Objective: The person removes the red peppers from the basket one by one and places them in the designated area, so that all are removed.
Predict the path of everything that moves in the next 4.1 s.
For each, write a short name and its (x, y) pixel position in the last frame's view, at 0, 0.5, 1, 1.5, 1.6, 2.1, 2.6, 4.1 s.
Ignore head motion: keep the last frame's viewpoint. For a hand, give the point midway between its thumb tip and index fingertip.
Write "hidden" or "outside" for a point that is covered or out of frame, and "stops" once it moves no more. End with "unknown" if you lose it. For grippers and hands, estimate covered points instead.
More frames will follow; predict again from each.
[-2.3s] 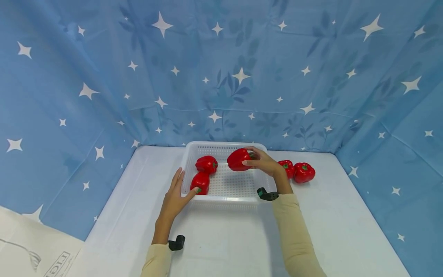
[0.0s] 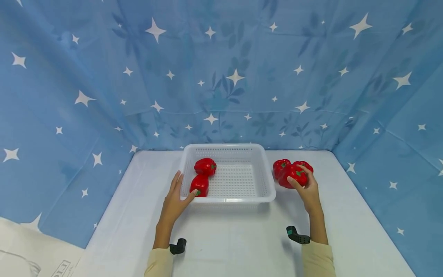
red bell pepper: (293, 176) (291, 182) stops
right hand: (298, 172) (296, 178) (293, 181) stops

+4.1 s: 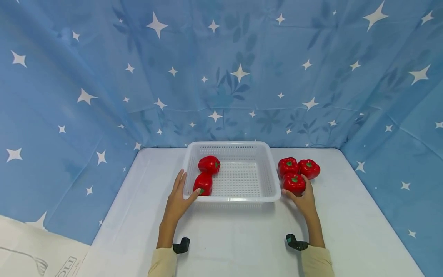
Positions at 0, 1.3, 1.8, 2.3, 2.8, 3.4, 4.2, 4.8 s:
right hand: (298, 182) (310, 179) (303, 168) (285, 157) (261, 148) (233, 145) (217, 158) (214, 161)

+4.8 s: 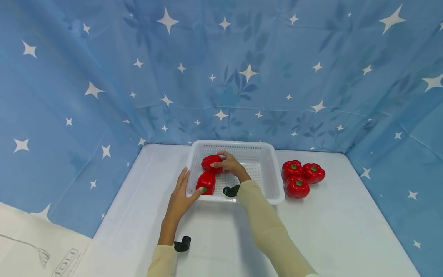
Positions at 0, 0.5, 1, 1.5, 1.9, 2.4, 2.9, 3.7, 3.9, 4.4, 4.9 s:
red bell pepper: (213, 164) (212, 164) (215, 163) (218, 162) (224, 159) (228, 155) (232, 155) (238, 155) (240, 155) (246, 158) (254, 158)
right hand: (217, 160) (217, 161) (219, 160) (221, 158) (225, 157) (232, 153) (235, 154) (242, 152) (243, 152) (249, 154) (258, 155)

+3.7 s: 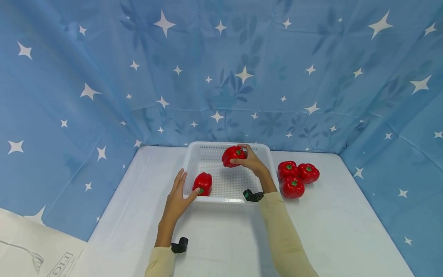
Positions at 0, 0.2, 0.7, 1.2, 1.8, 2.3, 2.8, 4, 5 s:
red bell pepper: (234, 156) (237, 156) (242, 159) (250, 158) (262, 163) (271, 169) (292, 167) (323, 182) (317, 191)
right hand: (239, 153) (239, 153) (245, 154) (254, 155) (266, 161) (275, 166) (296, 164) (330, 179) (322, 188)

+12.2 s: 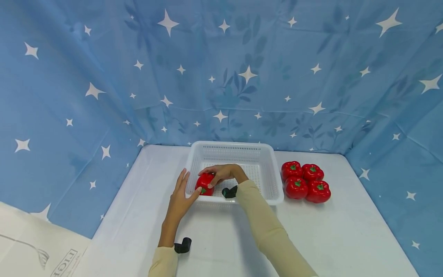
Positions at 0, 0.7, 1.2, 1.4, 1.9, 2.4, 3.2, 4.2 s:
red bell pepper: (205, 184) (205, 184) (209, 184) (211, 184) (213, 177) (214, 165) (230, 146) (262, 152)
right hand: (206, 183) (207, 184) (209, 186) (211, 185) (212, 177) (214, 165) (233, 144) (265, 151)

